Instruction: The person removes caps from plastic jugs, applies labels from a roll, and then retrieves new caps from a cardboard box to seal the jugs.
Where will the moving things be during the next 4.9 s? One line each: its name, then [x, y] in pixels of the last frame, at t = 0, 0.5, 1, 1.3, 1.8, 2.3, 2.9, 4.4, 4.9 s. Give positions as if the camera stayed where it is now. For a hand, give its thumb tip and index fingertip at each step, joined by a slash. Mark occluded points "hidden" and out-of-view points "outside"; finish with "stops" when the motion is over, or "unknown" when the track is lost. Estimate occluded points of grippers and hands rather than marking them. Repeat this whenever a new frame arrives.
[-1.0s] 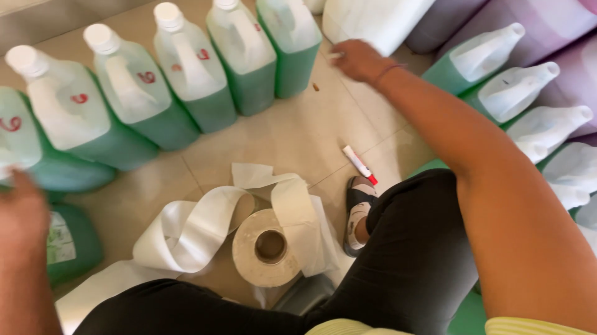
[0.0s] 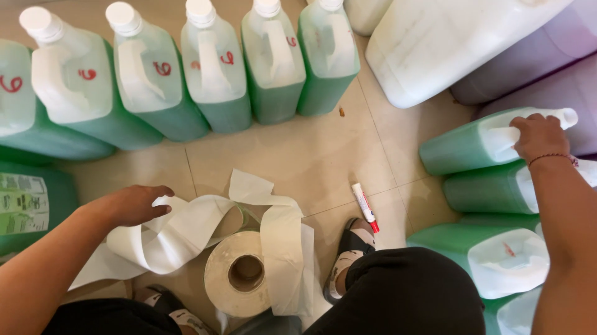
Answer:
uncapped plastic jug of green liquid: [483, 141] [419, 148] [324, 144] [301, 140] [311, 135] stops
white backing strip of label roll: [177, 231] [175, 233] [181, 232] [177, 226] [223, 213] [241, 194] [174, 230] [190, 222] [192, 221]
green and white product label: hidden hidden hidden hidden hidden hidden [177, 187] [239, 227] [243, 228]
left hand: [170, 208]/[172, 193] [175, 201]/[179, 184] [182, 199]/[185, 189] [254, 208]/[239, 199] [290, 220]/[288, 212] [326, 243]/[323, 238] [105, 163]/[165, 141] [202, 174]/[201, 174] [205, 176]/[206, 177]
right hand: [516, 145]/[514, 125] [434, 144]/[437, 120] [327, 136]/[326, 115] [293, 129]/[294, 106] [247, 173]/[237, 151] [283, 193]/[282, 180] [234, 223]/[187, 214] [209, 191]/[203, 189] [206, 193]/[202, 191]

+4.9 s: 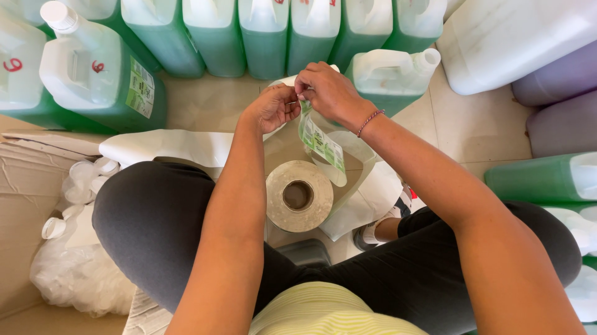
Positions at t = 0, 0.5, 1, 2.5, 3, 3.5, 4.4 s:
white backing strip of label roll: [280, 123] [280, 121] [280, 121] [264, 121] stops
green and white product label: [320, 140] [321, 139] [316, 137] [387, 132] [378, 126] [377, 121] [375, 121]
left hand: [297, 89]/[297, 91] [293, 86]/[290, 89] [293, 86]/[293, 87] [369, 133]/[363, 114] [361, 118]/[354, 117] [362, 114]/[355, 112] [364, 109]/[354, 110]
right hand: [303, 96]/[302, 92] [305, 95]/[299, 85] [304, 94]/[303, 91] [417, 127]/[419, 124] [403, 127]/[407, 118] [401, 121]/[404, 119] [399, 120]/[401, 118]

